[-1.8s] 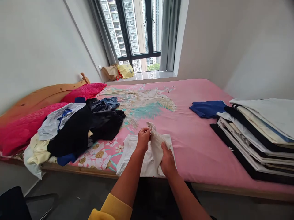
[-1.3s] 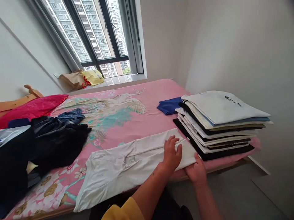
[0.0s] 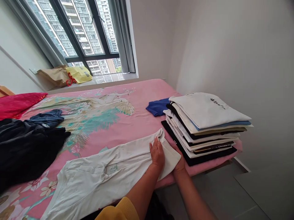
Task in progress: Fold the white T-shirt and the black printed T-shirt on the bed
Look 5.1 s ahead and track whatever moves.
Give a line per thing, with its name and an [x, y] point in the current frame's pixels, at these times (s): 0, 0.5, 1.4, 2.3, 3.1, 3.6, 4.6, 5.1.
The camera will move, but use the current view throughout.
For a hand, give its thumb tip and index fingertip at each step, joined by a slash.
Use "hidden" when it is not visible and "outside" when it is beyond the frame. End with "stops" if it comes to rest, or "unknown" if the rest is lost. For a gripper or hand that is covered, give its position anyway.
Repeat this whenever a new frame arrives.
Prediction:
white T-shirt with black lettering: [116, 171] [105, 177] [107, 178] [106, 179] [102, 181] [105, 178] [106, 180] [108, 179]
right hand: [172, 143]/[165, 142] [153, 142]/[152, 138] [147, 139]/[144, 136] [139, 147]/[138, 140] [165, 181]/[162, 164] [170, 182]/[165, 167] [158, 172]/[161, 174] [160, 158]/[162, 162]

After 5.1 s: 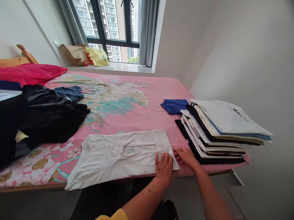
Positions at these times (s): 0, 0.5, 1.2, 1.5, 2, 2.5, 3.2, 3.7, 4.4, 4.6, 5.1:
white T-shirt with black lettering: [125, 156] [126, 156] [97, 170] [97, 170] [97, 170] [95, 171] [95, 171] [94, 161] [99, 162] stops
left hand: [177, 170]/[173, 158] [168, 166]/[171, 157] [74, 187]/[79, 180] [68, 189]/[81, 182] [70, 188]/[85, 184] [70, 188]/[86, 184] [72, 192]/[74, 196] [71, 187]/[79, 183] [73, 182]/[74, 180] [74, 181]/[74, 179] [75, 184]/[74, 182]
right hand: [174, 149]/[174, 153] [163, 135]/[163, 136] [87, 144]/[90, 136] [94, 143]/[91, 140] [89, 143]/[92, 144] [87, 143]/[88, 144] [78, 152]/[79, 145] [78, 194]/[81, 167] [127, 179]/[120, 168] [125, 182]/[122, 168] [129, 183]/[121, 171]

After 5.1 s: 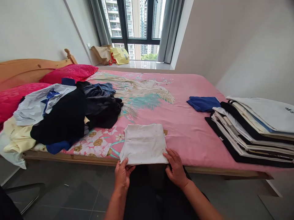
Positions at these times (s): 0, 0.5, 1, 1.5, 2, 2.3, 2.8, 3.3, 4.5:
white T-shirt with black lettering: [144, 144] [140, 139] [165, 136] [164, 137] [164, 137] [167, 142] [165, 141] [165, 144] [166, 144]
left hand: [128, 158]/[125, 157] [123, 137]/[120, 136] [165, 133]/[162, 127] [147, 143]/[144, 145] [146, 146]/[143, 145] [149, 155]/[146, 160] [160, 148]/[156, 137] [149, 127]/[148, 122] [146, 121]/[145, 120]
right hand: [170, 164]/[163, 153] [164, 156]/[158, 149] [181, 157]/[176, 158] [178, 155]/[175, 160] [178, 154]/[177, 159] [186, 158]/[187, 164] [171, 146]/[173, 137] [182, 126]/[179, 123] [188, 125]/[186, 125]

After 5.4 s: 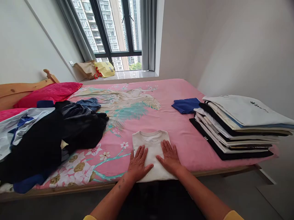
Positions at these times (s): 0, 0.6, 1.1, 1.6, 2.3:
white T-shirt with black lettering: [153, 154] [152, 154] [153, 151] [202, 129] [249, 102]
left hand: [151, 164]/[147, 149] [141, 165]/[132, 153] unknown
right hand: [158, 155]/[163, 142] [165, 159]/[170, 147] [168, 151]/[167, 148] [235, 120]/[222, 111] [268, 97]/[262, 98]

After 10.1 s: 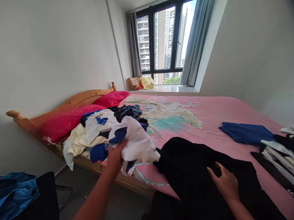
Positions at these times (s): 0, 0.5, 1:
black T-shirt: [202, 174] [212, 186] [217, 203]
white garment with navy trim: [134, 143] [126, 126] [126, 126]
left hand: [126, 141]/[124, 136] [164, 171]/[161, 165] [162, 202]/[157, 193]
right hand: [209, 168]/[216, 163] [228, 169]/[226, 166] outside

